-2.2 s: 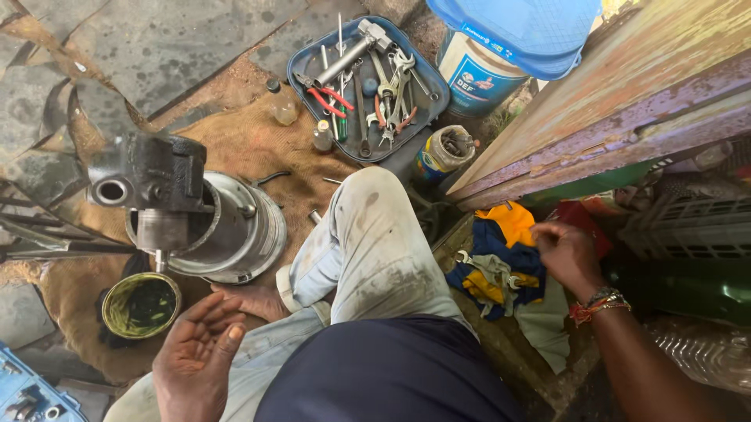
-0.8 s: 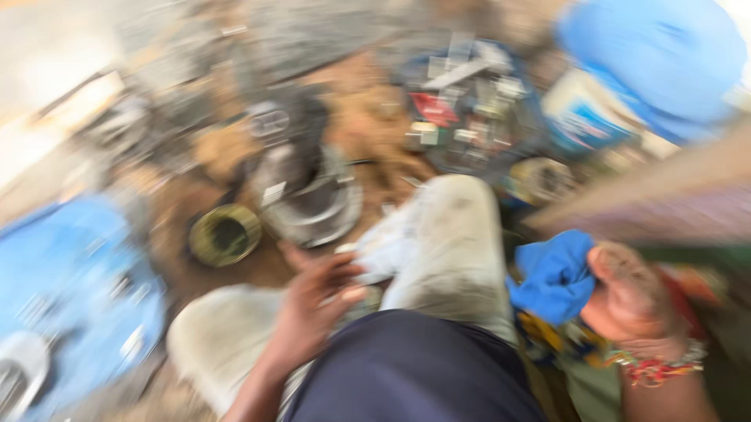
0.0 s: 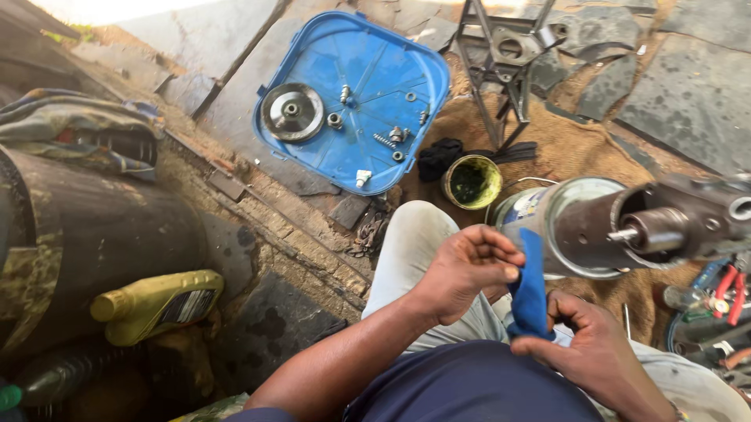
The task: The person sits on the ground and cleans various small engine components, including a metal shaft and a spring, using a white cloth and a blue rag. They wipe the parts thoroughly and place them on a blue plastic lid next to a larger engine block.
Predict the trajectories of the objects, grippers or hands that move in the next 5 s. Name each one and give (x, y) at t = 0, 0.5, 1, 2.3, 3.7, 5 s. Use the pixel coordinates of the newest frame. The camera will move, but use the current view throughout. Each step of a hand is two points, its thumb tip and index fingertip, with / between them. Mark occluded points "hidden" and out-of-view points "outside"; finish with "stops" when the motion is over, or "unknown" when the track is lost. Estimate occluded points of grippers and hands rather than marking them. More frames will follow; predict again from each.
blue rag: (529, 287) (525, 268) (593, 303) (568, 259) (547, 298) (616, 303)
metal coil spring: (384, 141) (384, 141) (384, 141) hidden (516, 282) (519, 249)
left hand: (511, 273)/(510, 254) (489, 265)/(501, 238) (369, 139)/(377, 120) (559, 255)/(534, 250) (540, 298)/(532, 283) (528, 251)/(532, 251)
right hand: (527, 338)/(540, 317) (537, 302)/(544, 284) (584, 300)/(586, 289) (556, 264)/(546, 255) (533, 302)/(525, 284) (608, 293)/(601, 271)

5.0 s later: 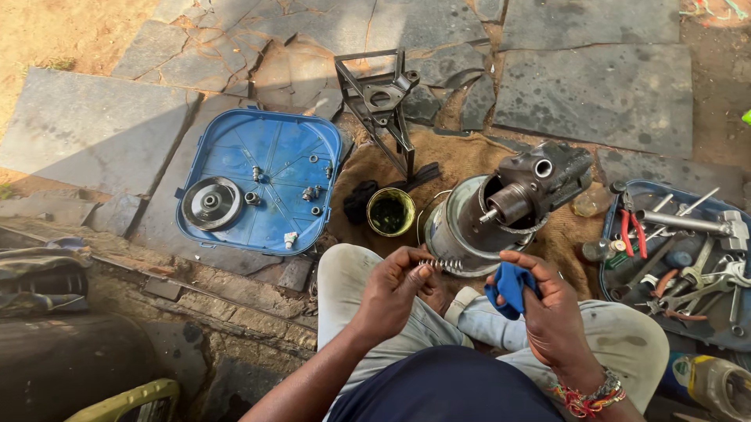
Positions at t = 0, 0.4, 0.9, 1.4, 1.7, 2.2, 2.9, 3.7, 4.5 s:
blue rag: (510, 288) (500, 286) (505, 289) (508, 288) (496, 301) (501, 300) (500, 317) (515, 318) (503, 329)
metal coil spring: (441, 265) (451, 270) (458, 272) (461, 274) (459, 273) (465, 278) (479, 293) (483, 303) (484, 300)
left hand: (429, 268)/(434, 266) (438, 273)/(442, 268) (444, 276)/(447, 270) (447, 278)/(451, 272) (448, 276)/(450, 271) (455, 283)/(456, 279) (466, 298)/(465, 292) (469, 308)/(471, 302) (473, 300)/(473, 295)
right hand: (511, 281)/(499, 263) (498, 282)/(497, 271) (495, 279)/(496, 265) (502, 274)/(502, 268) (489, 286)/(484, 279) (495, 292)/(495, 278) (505, 290)/(503, 285) (510, 303)/(507, 292) (510, 304)/(508, 295)

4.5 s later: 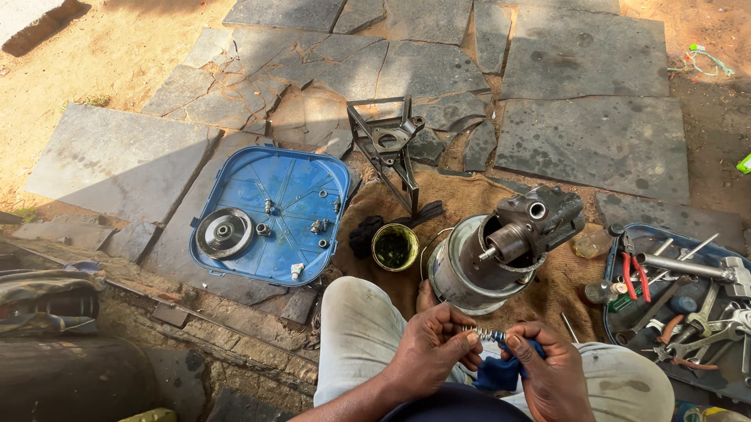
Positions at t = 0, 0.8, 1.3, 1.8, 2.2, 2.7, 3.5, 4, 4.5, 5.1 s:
blue rag: (505, 366) (511, 361) (514, 376) (513, 374) (517, 376) (522, 365) (526, 368) (526, 366) (528, 362) (516, 377)
metal coil spring: (486, 335) (488, 334) (491, 344) (491, 345) (494, 345) (486, 333) (496, 347) (498, 347) (499, 347) (484, 344)
left hand: (474, 334)/(474, 329) (480, 340)/(478, 333) (481, 353)/(480, 343) (485, 355)/(483, 346) (488, 355)/(488, 345) (483, 336)/(491, 332) (482, 336)/(482, 348) (484, 340)/(485, 350) (487, 341)/(491, 344) (482, 354)/(483, 337)
right hand: (512, 340)/(510, 331) (516, 349)/(514, 335) (520, 351)/(516, 342) (519, 357)/(516, 352) (515, 357)/(506, 341) (515, 359)/(509, 346) (514, 360)/(507, 346) (517, 358)/(512, 349) (515, 353)/(510, 344) (505, 359)/(508, 368)

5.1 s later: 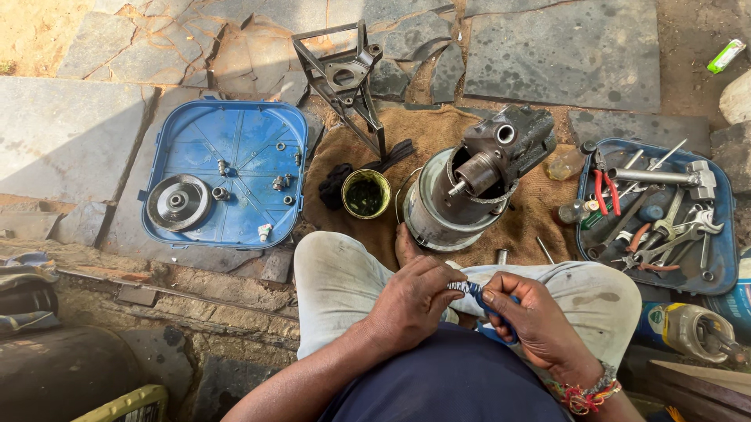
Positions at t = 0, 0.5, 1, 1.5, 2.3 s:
blue rag: (495, 312) (476, 273) (482, 288) (482, 297) (464, 288)
metal coil spring: (461, 286) (436, 243) (458, 275) (465, 284) (452, 280)
left hand: (459, 296)/(459, 279) (436, 250)/(440, 246) (457, 283)/(460, 268) (467, 295)/(452, 285) (450, 267)/(438, 298)
right hand: (484, 297)/(487, 304) (479, 286)/(478, 244) (465, 300)/(458, 257) (474, 299)/(462, 280) (467, 295)/(454, 265)

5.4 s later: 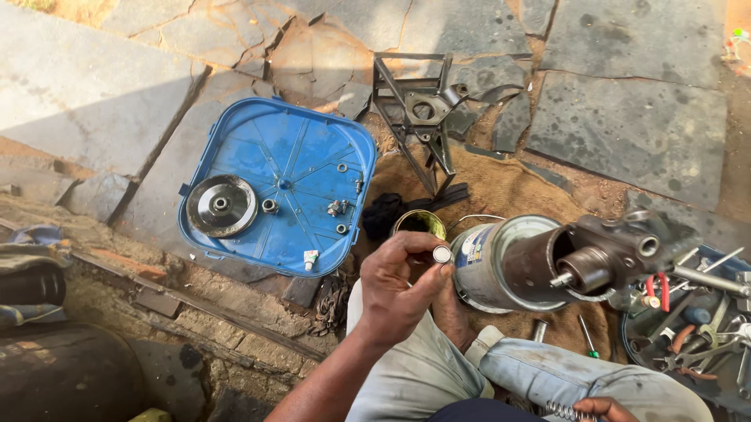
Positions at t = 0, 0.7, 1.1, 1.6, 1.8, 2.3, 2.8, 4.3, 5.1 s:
blue rag: hidden outside outside (574, 397) (568, 391) (595, 400) (568, 400) (582, 410) (600, 403)
metal coil spring: (570, 411) (606, 389) outside hidden hidden hidden (519, 368) outside (511, 414)
short grooved metal valve shaft: (441, 254) (570, 372) (561, 375) (552, 374) (545, 368) (532, 346) (537, 332) (566, 392) (564, 386)
left hand: (445, 265)/(441, 246) (533, 351)/(547, 333) (533, 351)/(548, 348) (524, 343)/(531, 360) (521, 341)/(529, 360) (512, 321)/(526, 341) (513, 307)/(528, 326) (543, 367)/(549, 369) (539, 358)/(552, 365)
right hand: (593, 407)/(584, 390) (628, 404)/(613, 383) (597, 404)/(599, 402) (542, 380)/(539, 355) (539, 376)/(535, 352) (591, 356)/(586, 353) (549, 393)/(555, 361) (573, 395)/(568, 377) (590, 390)/(586, 374)

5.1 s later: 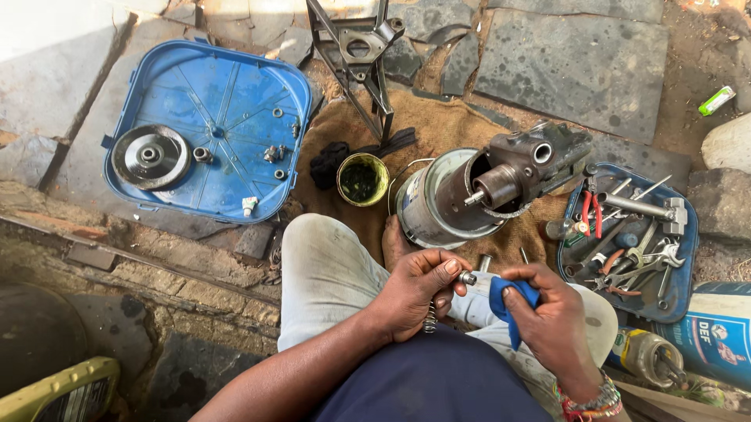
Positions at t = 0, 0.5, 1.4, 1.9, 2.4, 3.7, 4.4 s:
blue rag: (512, 301) (504, 301) (493, 324) (498, 356) (511, 301) (492, 332) (494, 316)
metal coil spring: (431, 316) (426, 315) (442, 338) (419, 309) (421, 311) hidden (435, 351)
short grooved metal valve shaft: (466, 278) (461, 281) (480, 295) (451, 275) (455, 282) (489, 300) (475, 300)
left hand: (456, 264)/(468, 270) (450, 265)/(464, 276) (477, 286)/(481, 287) (444, 259)/(456, 273) (448, 264)/(460, 278) (486, 296)/(485, 289) (473, 290)/(472, 291)
right hand: (504, 291)/(501, 278) (495, 296)/(495, 282) (484, 310)/(480, 296) (488, 365)/(479, 354) (489, 302)/(491, 283) (491, 308)/(485, 303) (483, 313)/(481, 300)

